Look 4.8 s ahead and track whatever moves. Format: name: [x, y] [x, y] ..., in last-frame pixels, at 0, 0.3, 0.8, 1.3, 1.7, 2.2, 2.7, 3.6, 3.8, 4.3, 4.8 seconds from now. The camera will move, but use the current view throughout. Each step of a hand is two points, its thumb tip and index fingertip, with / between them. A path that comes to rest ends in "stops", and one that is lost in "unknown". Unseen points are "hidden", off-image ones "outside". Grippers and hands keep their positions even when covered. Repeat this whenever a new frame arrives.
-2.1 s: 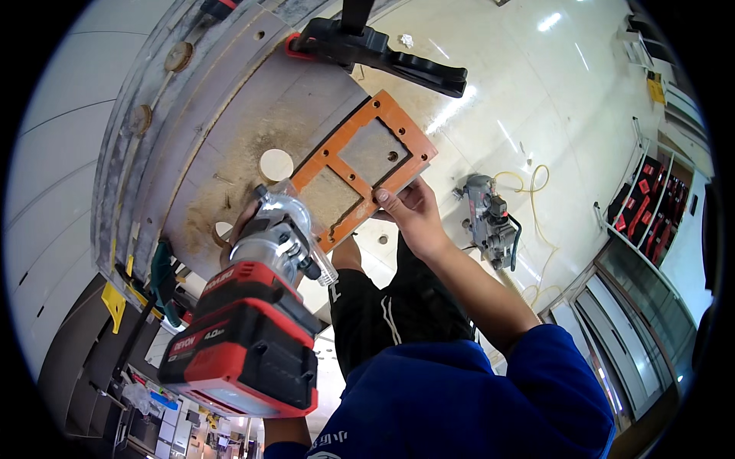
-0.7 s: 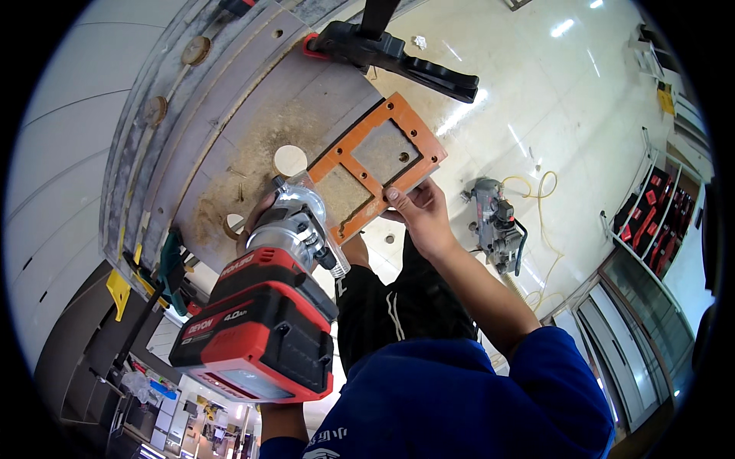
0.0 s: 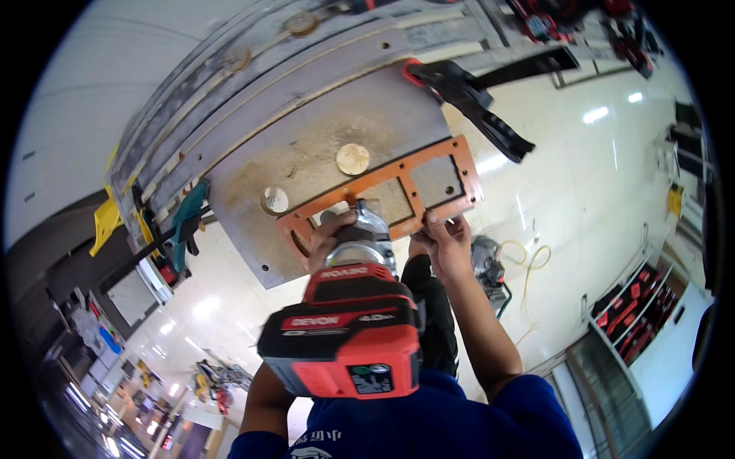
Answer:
red and black cordless trim router: [350, 298] [361, 303] [277, 386] outside outside hidden hidden hidden hidden outside outside
left hand: [365, 258]/[343, 235] [372, 262]/[351, 241] [317, 309]/[282, 273] [287, 452]/[218, 443] outside outside unknown
right hand: [431, 214]/[432, 205] [438, 211]/[438, 203] [428, 292]/[416, 289] [328, 406]/[304, 366] [311, 441]/[310, 421] outside outside unknown

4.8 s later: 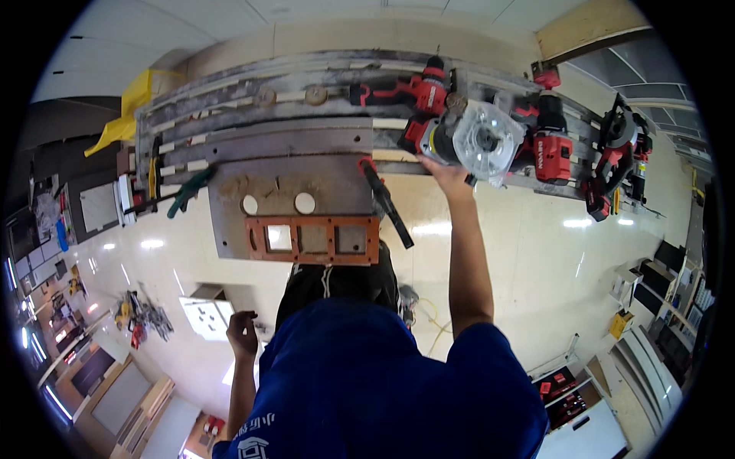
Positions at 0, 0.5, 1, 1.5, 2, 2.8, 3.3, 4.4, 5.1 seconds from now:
red and black cordless trim router: [459, 140] [439, 142] [445, 140] stops
orange routing template: [312, 239] [312, 239] [288, 247] [305, 244] [305, 243] [295, 243] stops
left hand: [247, 317]/[249, 314] [252, 307]/[251, 302] [264, 266]/[250, 233] [274, 260]/[268, 219] [261, 258]/[244, 219] [172, 235]/[167, 227] [180, 233]/[178, 225] [179, 253]/[179, 247] [183, 262]/[184, 256]
right hand: [422, 165]/[438, 140] [427, 162]/[450, 141] [328, 274]/[331, 238] [327, 262]/[325, 216] [326, 271]/[326, 238] [263, 211]/[266, 197] [287, 195]/[294, 187] [224, 121]/[226, 113] [224, 102]/[227, 94]

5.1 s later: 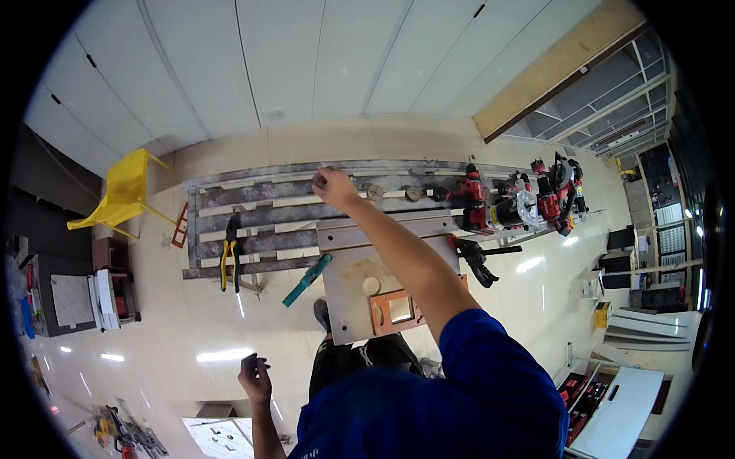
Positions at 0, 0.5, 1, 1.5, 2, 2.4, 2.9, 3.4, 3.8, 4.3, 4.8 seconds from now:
left hand: [259, 361]/[257, 355] [243, 345]/[240, 338] [258, 350]/[256, 342] [262, 361]/[261, 354] [262, 366]/[260, 359] [261, 371]/[260, 365] [265, 366]/[263, 360] [263, 371]/[262, 364] [266, 375]/[263, 368] [264, 371]/[262, 364] [269, 368]/[268, 362]
right hand: [316, 190]/[319, 183] [397, 221]/[398, 215] [403, 238]/[404, 233] [398, 186]/[401, 183] [405, 175]/[408, 172] [413, 171]/[415, 165] [411, 181]/[417, 178] [399, 178]/[400, 174] [416, 177]/[416, 173] [415, 187]/[416, 181] [404, 245]/[406, 240]

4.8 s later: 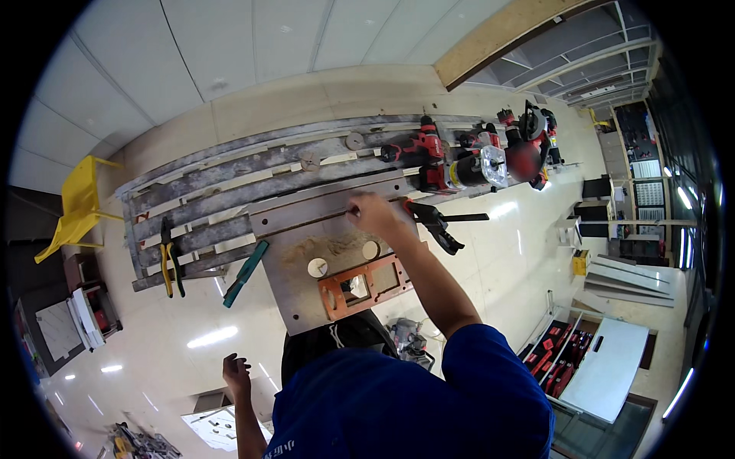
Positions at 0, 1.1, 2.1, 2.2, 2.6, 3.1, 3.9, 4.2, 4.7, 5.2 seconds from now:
left hand: [238, 360]/[236, 354] [241, 346]/[239, 339] [216, 315]/[215, 309] [203, 271]/[201, 265] [238, 177]/[238, 169] [303, 212]/[302, 208] [321, 221]/[318, 215] [324, 219]/[320, 214] [328, 219]/[326, 214] [339, 216]/[335, 211]
right hand: [351, 214]/[353, 208] [334, 211]/[343, 205] [344, 222]/[346, 211] [350, 236]/[351, 222] [396, 293]/[400, 279] [378, 276]/[382, 264] [342, 228]/[338, 210] [342, 224]/[339, 208] [352, 219]/[350, 207] [375, 221]/[377, 208]

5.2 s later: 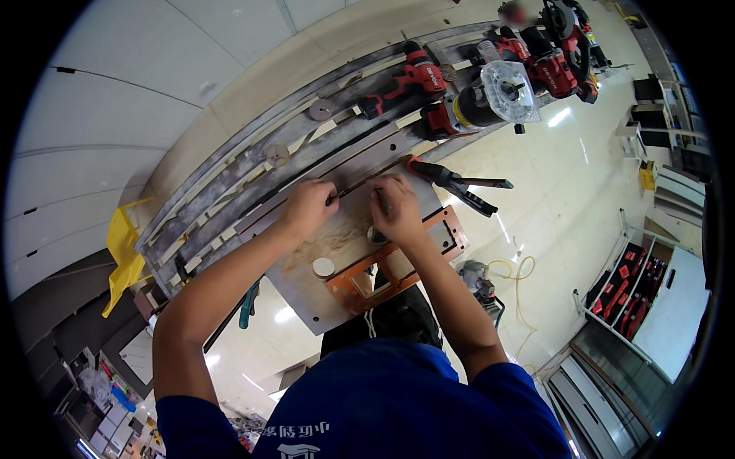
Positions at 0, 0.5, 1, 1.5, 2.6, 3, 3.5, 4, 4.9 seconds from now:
left hand: [335, 201]/[330, 197] [356, 190]/[351, 188] [374, 179]/[370, 175] [375, 179]/[371, 174] [399, 166]/[394, 163] [366, 177]/[362, 172] [262, 193]/[255, 187] [146, 349]/[143, 348] [163, 355]/[163, 353]
right hand: [375, 198]/[371, 184] [415, 218]/[412, 207] [499, 210]/[497, 206] [438, 167]/[422, 156] [414, 165]/[409, 158] [458, 177]/[455, 173] [526, 150]/[525, 142] [325, 102]/[319, 95] [279, 72]/[267, 55]

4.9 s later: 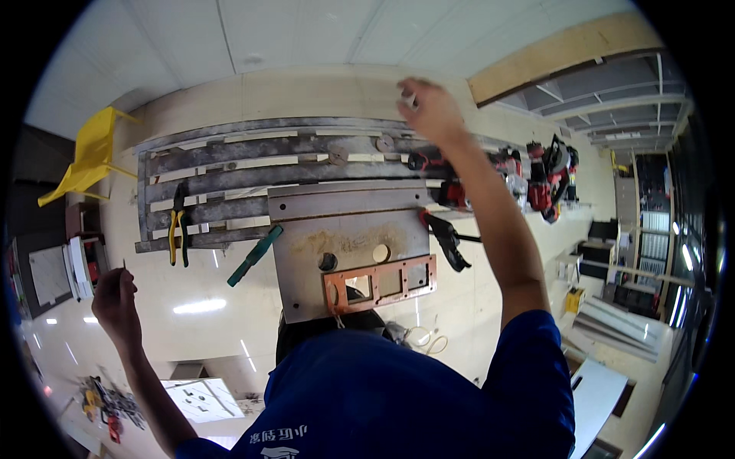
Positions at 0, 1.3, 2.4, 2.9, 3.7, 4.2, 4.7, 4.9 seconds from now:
red and black cordless drill: [431, 160] [431, 160] [431, 160] [431, 160] [404, 131] [437, 119] [302, 332] [312, 339]
left hand: [125, 274]/[126, 271] [223, 173]/[218, 167] [247, 298]/[243, 292] [220, 285]/[218, 287] [393, 148]/[393, 136] [419, 134]/[420, 109] [318, 345]/[301, 324] [328, 355]/[317, 337]
right hand: [403, 105]/[403, 88] [449, 336]/[456, 327] [426, 293]/[426, 280] [505, 245]/[509, 236] [477, 303]/[479, 299] [459, 321]/[460, 317] [445, 290]/[443, 286] [433, 283]/[427, 279]

